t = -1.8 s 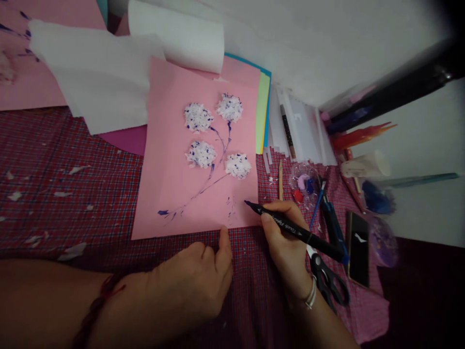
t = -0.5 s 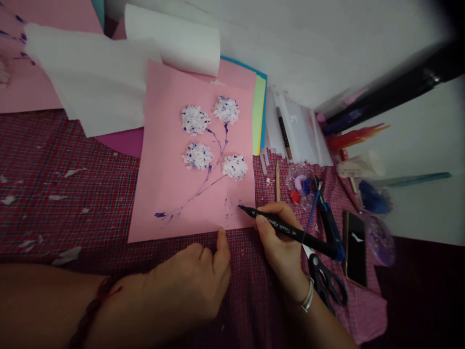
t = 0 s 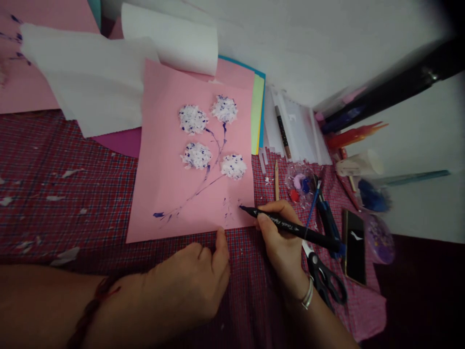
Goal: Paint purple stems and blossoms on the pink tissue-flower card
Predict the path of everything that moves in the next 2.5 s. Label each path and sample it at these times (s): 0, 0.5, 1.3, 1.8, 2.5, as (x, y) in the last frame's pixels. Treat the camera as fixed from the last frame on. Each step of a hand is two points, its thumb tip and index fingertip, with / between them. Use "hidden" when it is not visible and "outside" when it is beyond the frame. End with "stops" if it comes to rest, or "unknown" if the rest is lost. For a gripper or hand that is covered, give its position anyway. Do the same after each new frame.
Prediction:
black brush marker: (294, 229) (293, 228) (303, 217) (299, 245) (237, 292)
black marker cap: hidden hidden hidden (186, 330) outside
left hand: (203, 276)/(229, 259) (205, 278)/(232, 263) (204, 268)/(220, 257) (245, 305)/(259, 259) (192, 340)/(223, 318)
right hand: (261, 214)/(260, 214) (260, 213)/(260, 213) (288, 207)/(289, 190) (293, 308)/(287, 289) outside

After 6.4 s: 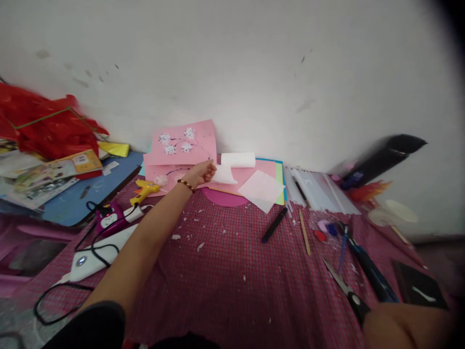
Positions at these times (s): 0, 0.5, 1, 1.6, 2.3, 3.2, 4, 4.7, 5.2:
pink card with tissue flowers and purple stems: (183, 144) (178, 154) stops
white tissue sheet: (224, 174) (224, 174) (205, 187) (273, 259) (279, 246) (206, 196) stops
white tissue sheet: (262, 190) (262, 190) (262, 190) (262, 190) (262, 190) (262, 190) (262, 190) (263, 190) (230, 170)
left hand: (213, 160)/(213, 167) (213, 175)/(210, 176) (225, 187)/(225, 188) (274, 303)/(271, 288) (261, 238)/(264, 210) (210, 188)/(212, 177) (221, 192)/(230, 185) (210, 183)/(208, 172) (206, 177)/(209, 172)

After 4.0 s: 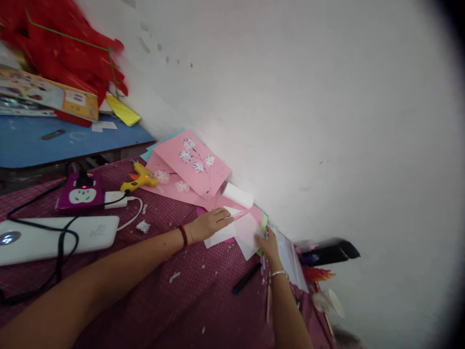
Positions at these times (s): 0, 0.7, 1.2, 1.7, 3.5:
white tissue sheet: (247, 235) (250, 236) (237, 205) (222, 217) (220, 221)
left hand: (222, 223)/(234, 221) (211, 206)/(214, 195) (214, 201)/(215, 195) (209, 202)/(210, 187) (220, 230)/(227, 219)
right hand: (258, 235)/(264, 227) (263, 232)/(264, 232) (247, 210)/(247, 206) (241, 217)/(242, 214) (262, 231)/(263, 233)

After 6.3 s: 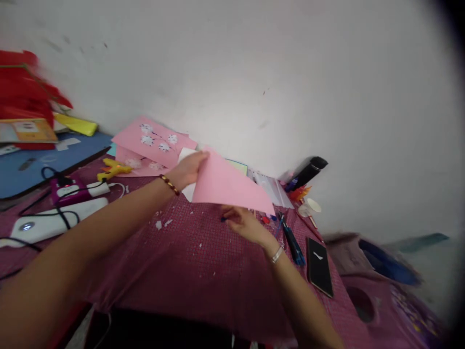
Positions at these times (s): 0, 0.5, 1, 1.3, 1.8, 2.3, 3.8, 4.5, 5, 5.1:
black brush marker: (227, 216) (230, 212) (259, 216) (261, 226) (253, 229) (254, 228) (254, 229) (245, 237) (239, 237) (239, 237)
black marker cap: hidden hidden hidden hidden hidden hidden (209, 228) (209, 235) (210, 239) (210, 239)
blank pink paper sheet: (227, 184) (205, 218) (181, 255) (197, 271) (199, 250) (200, 257) stops
right hand: (230, 219)/(224, 209) (233, 212)/(229, 212) (261, 216)/(262, 212) (260, 226)/(260, 221) (250, 233)/(248, 226) (258, 226)/(257, 226) (250, 220)/(247, 226) (232, 232)/(233, 235) (226, 233)/(228, 236) (226, 233)/(228, 237)

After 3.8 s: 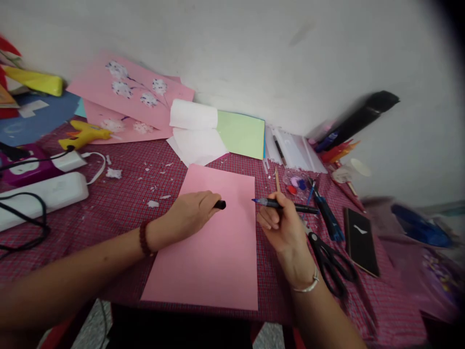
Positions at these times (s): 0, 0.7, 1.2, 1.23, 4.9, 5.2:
black brush marker: (286, 206) (272, 216) (263, 217) (263, 217) (301, 184) (273, 175)
black marker cap: (219, 205) (221, 212) (222, 219) (222, 219) hidden hidden
blank pink paper sheet: (211, 238) (211, 238) (211, 238) (211, 238) (229, 229) (227, 227)
left hand: (218, 206)/(216, 204) (217, 214)/(221, 205) (221, 222)/(223, 218) (220, 223)/(221, 220) (210, 221)/(212, 225) (224, 251)/(226, 247)
right hand: (279, 193)/(274, 201) (252, 211)/(254, 214) (244, 211)/(246, 215) (244, 211)/(246, 216) (285, 177)/(282, 181) (259, 170)/(257, 175)

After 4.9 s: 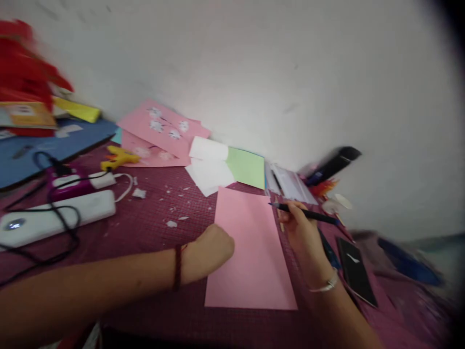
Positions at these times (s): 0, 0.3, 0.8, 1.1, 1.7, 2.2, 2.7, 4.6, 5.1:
black brush marker: (305, 213) (281, 204) (262, 205) (260, 206) (259, 204) (295, 198) (281, 203) (291, 200) (287, 222)
left hand: (223, 245)/(224, 250) (238, 277)/(239, 273) (238, 275)/(237, 273) (243, 275)/(240, 272) (237, 271)/(238, 264) (237, 276)/(238, 270) stops
right hand: (292, 206)/(289, 210) (270, 199)/(267, 204) (250, 200)/(251, 204) (247, 202)/(249, 206) (247, 201)/(248, 205) (286, 191)/(286, 195) (272, 200)/(272, 203) (285, 194)/(283, 201) (276, 215)/(275, 216)

